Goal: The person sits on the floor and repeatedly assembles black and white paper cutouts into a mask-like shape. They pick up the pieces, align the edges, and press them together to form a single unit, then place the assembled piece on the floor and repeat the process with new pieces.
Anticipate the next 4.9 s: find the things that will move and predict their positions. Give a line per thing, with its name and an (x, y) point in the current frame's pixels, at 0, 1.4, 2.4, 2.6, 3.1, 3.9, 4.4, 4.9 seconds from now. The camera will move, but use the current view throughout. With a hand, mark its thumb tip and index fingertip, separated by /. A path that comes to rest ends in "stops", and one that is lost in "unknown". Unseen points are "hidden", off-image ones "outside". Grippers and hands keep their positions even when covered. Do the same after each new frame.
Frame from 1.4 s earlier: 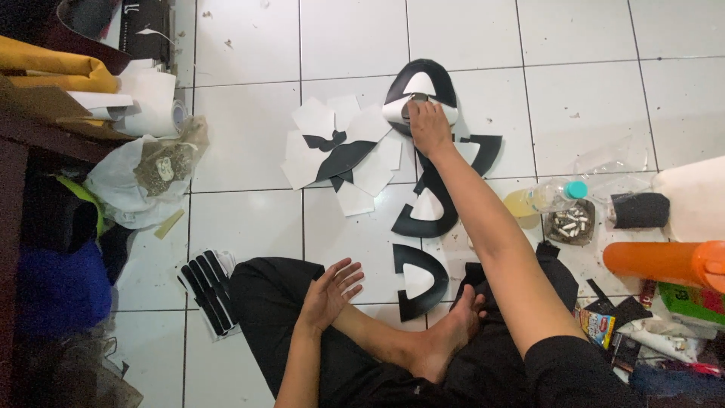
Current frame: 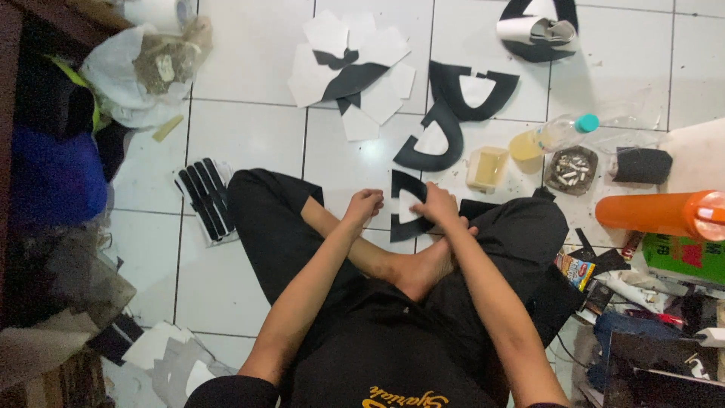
black U-shaped cutout with white center: (410, 206) (448, 184) (430, 188) (431, 188) (437, 184) (439, 193) stops
black U-shaped cutout with white center: (432, 139) (432, 139) (432, 139) (432, 139) (432, 139) (432, 139) (432, 139) (463, 134)
white winged cutout with black center: (352, 78) (352, 78) (352, 78) (352, 78) (372, 76) (354, 30) (349, 94) (363, 93)
left hand: (381, 196)/(382, 193) (420, 204)/(424, 213) (336, 92)/(339, 93) (340, 91)/(344, 93) (348, 78)/(340, 92) (333, 3)/(321, 1) (325, 70)/(338, 69) (338, 101)/(349, 76)
right hand: (412, 207)/(424, 191) (431, 191)/(434, 181) (433, 190)/(444, 206) (437, 190)/(448, 200) (440, 189)/(448, 194) (445, 190)/(451, 195) (446, 165)/(475, 175) (463, 158)/(468, 164)

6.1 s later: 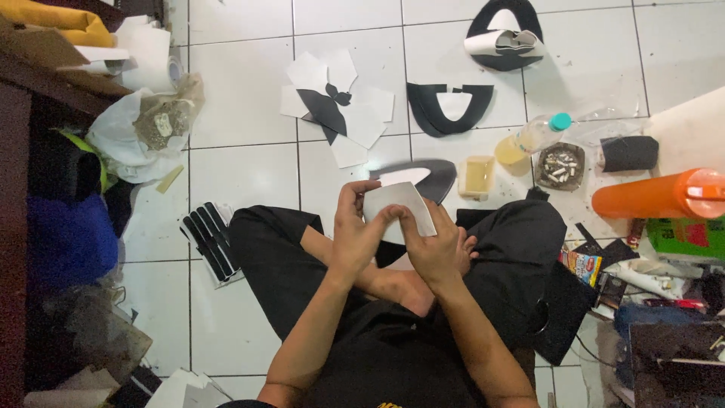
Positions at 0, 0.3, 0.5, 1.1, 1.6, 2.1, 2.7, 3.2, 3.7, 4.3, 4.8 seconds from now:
black U-shaped cutout with white center: (412, 178) (464, 165) (452, 174) (429, 174) (426, 185) (427, 187) (428, 190) (428, 189) (428, 190) (415, 188) (414, 187)
white winged cutout with black center: (397, 211) (388, 215) (389, 219) (383, 219) (382, 223) (380, 229) (382, 233) stops
left hand: (404, 209)/(376, 184) (370, 195)/(366, 195) (370, 193)/(363, 196) (384, 199)/(385, 199) (388, 202)/(390, 199) (385, 206)/(393, 204) (387, 209)/(395, 206) (388, 210)/(396, 205) (393, 223)/(396, 211) (397, 205)/(393, 208) (396, 201)/(393, 205)
right hand: (402, 207)/(409, 201) (460, 193)/(467, 187) (465, 187)/(504, 168) (424, 202)/(438, 177) (415, 212)/(430, 193) (413, 218)/(428, 197) (415, 221)/(429, 199) (413, 222)/(426, 199) (417, 225)/(425, 201) (411, 218)/(422, 216) (408, 229)/(420, 216)

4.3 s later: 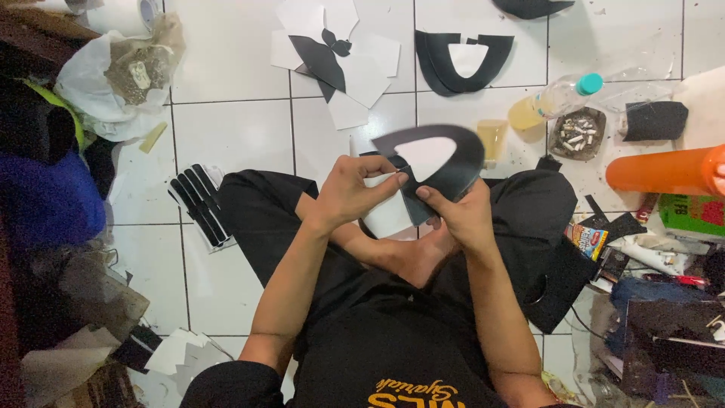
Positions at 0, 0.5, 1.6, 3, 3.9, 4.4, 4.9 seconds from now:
black U-shaped cutout with white center: (431, 159) (430, 157) (403, 130) (403, 240) (426, 212) (405, 215) (406, 220)
white winged cutout with black center: (387, 209) (387, 208) (394, 189) (384, 179) (403, 160) (407, 143) (412, 150)
left hand: (406, 175)/(401, 178) (405, 171)/(401, 174) (399, 160)/(392, 159) (362, 167)/(388, 162) (388, 177)/(401, 166) (396, 169)/(406, 132) (394, 179)/(410, 143)
right hand: (420, 190)/(432, 187) (417, 201)/(430, 187) (410, 177)/(406, 176) (387, 226)/(389, 227) (438, 185)/(440, 196) (422, 192)/(424, 187) (426, 196)/(429, 190)

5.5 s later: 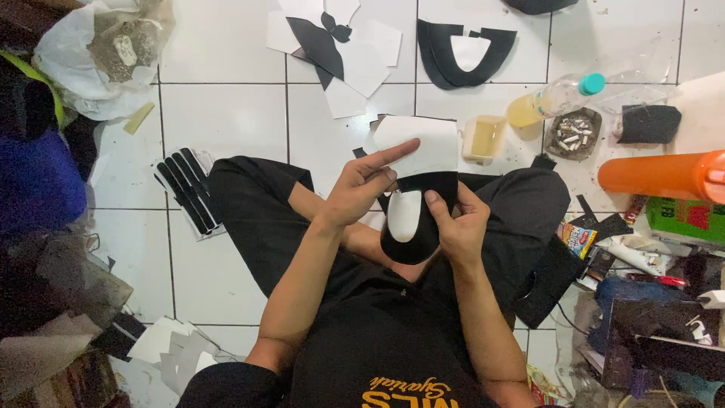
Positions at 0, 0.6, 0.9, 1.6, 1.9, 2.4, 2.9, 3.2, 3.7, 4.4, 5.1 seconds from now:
black U-shaped cutout with white center: (407, 215) (405, 217) (404, 216) (397, 220) (395, 221) (382, 226) (379, 212) (390, 210) (389, 199) (404, 153) (409, 142)
white winged cutout with black center: (417, 144) (416, 145) (415, 144) (416, 149) (417, 151) (412, 162) (414, 160) (421, 165) (409, 155) (393, 232) (396, 211)
left hand: (398, 172)/(415, 135) (395, 175)/(411, 141) (395, 183)/(408, 141) (400, 188)/(414, 147) (395, 190)/(406, 155) (403, 195)/(413, 153) (399, 191)/(393, 183) (397, 176)/(393, 182) (387, 166)/(379, 177) (377, 201)/(383, 218) (378, 176)/(380, 169)
right hand: (428, 190)/(431, 184) (428, 190)/(430, 184) (427, 190)/(430, 184) (439, 187)/(440, 191) (439, 189)/(443, 198) (424, 193)/(429, 196) (403, 193)/(414, 172) (402, 188)/(416, 168) (399, 179)/(412, 169) (418, 196)/(409, 178) (429, 169)/(427, 164)

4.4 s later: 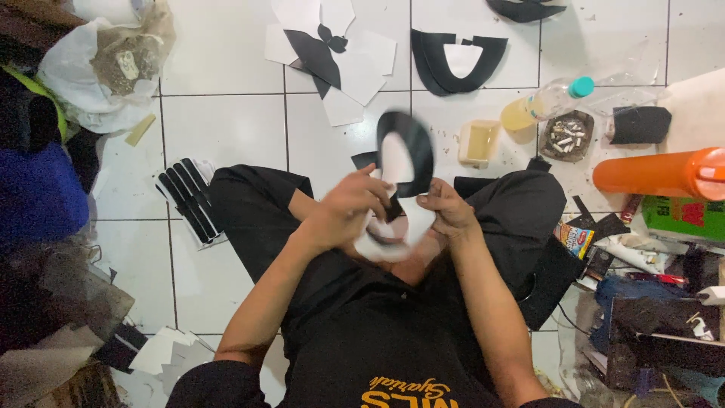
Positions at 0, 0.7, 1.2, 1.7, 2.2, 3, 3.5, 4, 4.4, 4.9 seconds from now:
black U-shaped cutout with white center: (400, 156) (405, 145) (399, 137) (370, 120) (420, 144) outside outside outside stops
white winged cutout with black center: (391, 235) (394, 213) (396, 207) (383, 179) (414, 115) outside outside outside stops
white winged cutout with black center: (315, 58) (315, 58) (315, 58) (315, 58) (315, 58) (315, 58) (315, 58) (315, 58) (316, 47) (303, 150)
left hand: (374, 204)/(381, 221) (375, 179)/(376, 172) (389, 173)/(384, 161) (374, 141)/(370, 148) (344, 132)/(368, 134) (333, 168)/(341, 164) (341, 169)/(348, 165) (327, 97)/(323, 97) (345, 66)/(318, 74) (335, 143)/(340, 146)
right hand: (415, 199)/(406, 182) (425, 172)/(423, 167) (418, 164)/(421, 161) (414, 154)/(449, 121) (438, 115)/(438, 106) outside (522, 15)/outside (407, 178)/(410, 176) (415, 151)/(420, 147) (469, 78)/(495, 82)

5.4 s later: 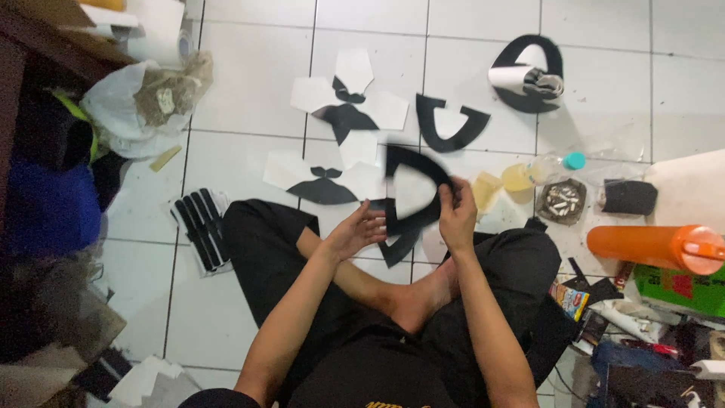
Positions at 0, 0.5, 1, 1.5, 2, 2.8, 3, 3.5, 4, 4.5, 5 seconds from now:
white winged cutout with black center: (323, 188) (323, 188) (322, 186) (362, 178) (400, 240) (406, 272) (405, 267) (403, 285) (403, 297) stops
black U-shaped cutout with white center: (416, 190) (440, 212) (472, 220) (487, 222) (488, 222) (447, 226) (445, 231) (458, 224) (449, 235) (453, 236) (479, 231)
left hand: (367, 200)/(386, 216) (400, 207)/(402, 199) (359, 190)/(354, 163) (355, 162)/(352, 148) (379, 211)/(392, 204) (413, 254)/(407, 250) (407, 251)/(406, 242) (407, 265)/(405, 253) (412, 286)/(413, 274) (414, 286)/(417, 272) (410, 281)/(409, 270)
right hand: (446, 187)/(448, 183) (439, 222)/(461, 226) (470, 240)/(479, 226) (480, 243)/(489, 234) (484, 243)/(491, 232) (456, 250)/(459, 235) (450, 254)/(454, 240) (451, 257)/(469, 243) (439, 273)/(470, 243) (440, 274)/(471, 244) (453, 276)/(492, 251)

